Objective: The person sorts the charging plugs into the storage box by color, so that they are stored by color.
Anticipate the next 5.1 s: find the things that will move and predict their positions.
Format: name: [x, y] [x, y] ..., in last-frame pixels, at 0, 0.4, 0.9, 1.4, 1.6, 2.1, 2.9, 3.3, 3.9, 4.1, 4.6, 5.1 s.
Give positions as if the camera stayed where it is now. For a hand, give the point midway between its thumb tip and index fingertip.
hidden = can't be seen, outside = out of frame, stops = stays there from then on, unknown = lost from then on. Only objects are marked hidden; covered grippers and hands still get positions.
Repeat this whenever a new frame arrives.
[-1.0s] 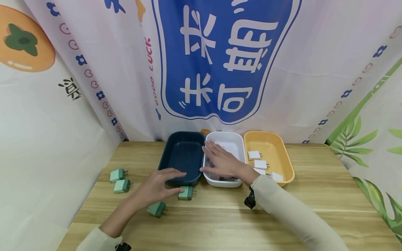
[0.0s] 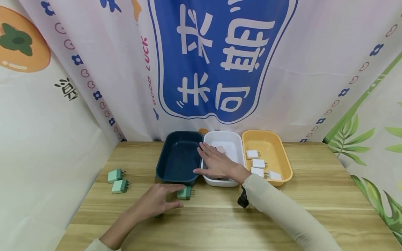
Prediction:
green charging plug: [184, 193] [184, 193] [187, 195] [190, 197] [192, 198] [193, 199] [187, 199] [182, 193] [175, 178] [172, 173] [170, 162] [171, 156]
left hand: [179, 195] [179, 195] [181, 197] [185, 198] [187, 198] [190, 199] [185, 198] [181, 192] [172, 177] [170, 172] [167, 162] [167, 156]

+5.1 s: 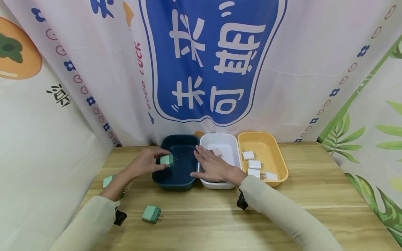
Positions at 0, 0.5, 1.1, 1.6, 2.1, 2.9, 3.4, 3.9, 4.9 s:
green charging plug: [167, 160] [169, 156] [172, 155] [175, 153] [174, 158] stops
left hand: [163, 160] [166, 155] [168, 154] [171, 152] [172, 150] [165, 152] [158, 158] [148, 169] [144, 201]

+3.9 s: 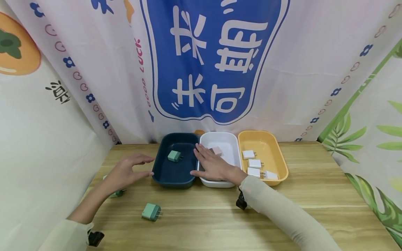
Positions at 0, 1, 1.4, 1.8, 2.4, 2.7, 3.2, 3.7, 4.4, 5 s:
green charging plug: [151, 212] [151, 212] [151, 212] [151, 212] [151, 212] [151, 212] [150, 211] [146, 207] [144, 195] [151, 179]
left hand: [148, 167] [144, 198] [147, 208] [150, 210] [150, 212] [151, 212] [149, 210] [145, 207] [143, 195] [149, 179]

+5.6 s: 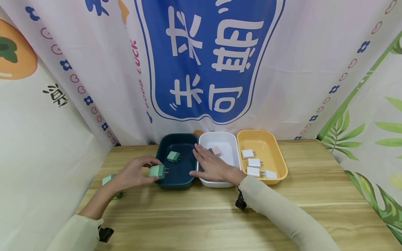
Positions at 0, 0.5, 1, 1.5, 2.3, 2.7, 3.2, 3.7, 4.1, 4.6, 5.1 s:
green charging plug: [158, 172] [163, 167] [168, 164] [171, 163] [173, 164] [174, 168] stops
left hand: [155, 172] [161, 167] [165, 164] [168, 163] [171, 163] [171, 159] [163, 159] [154, 157] [144, 159] [132, 165] [120, 175]

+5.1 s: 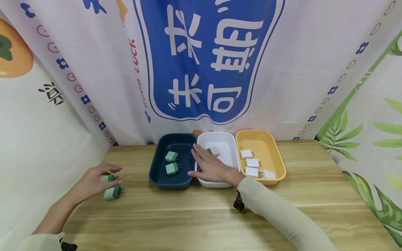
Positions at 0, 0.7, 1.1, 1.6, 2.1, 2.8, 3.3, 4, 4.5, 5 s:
green charging plug: [112, 193] [112, 193] [112, 193] [112, 193] [113, 194] [117, 190] [122, 184] [127, 177] [133, 174] [143, 171]
left hand: [117, 175] [112, 186] [112, 189] [112, 194] [112, 194] [116, 189] [120, 183] [125, 177] [130, 174] [141, 171]

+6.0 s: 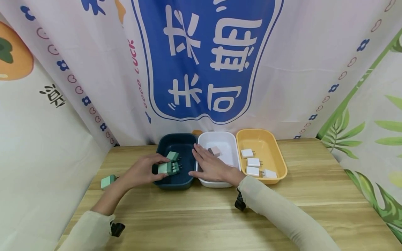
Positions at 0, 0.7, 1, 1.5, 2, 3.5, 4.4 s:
green charging plug: [165, 169] [173, 171] [175, 172] [177, 176] stops
left hand: [163, 168] [172, 170] [174, 172] [174, 172] [169, 169] [121, 172] [111, 179]

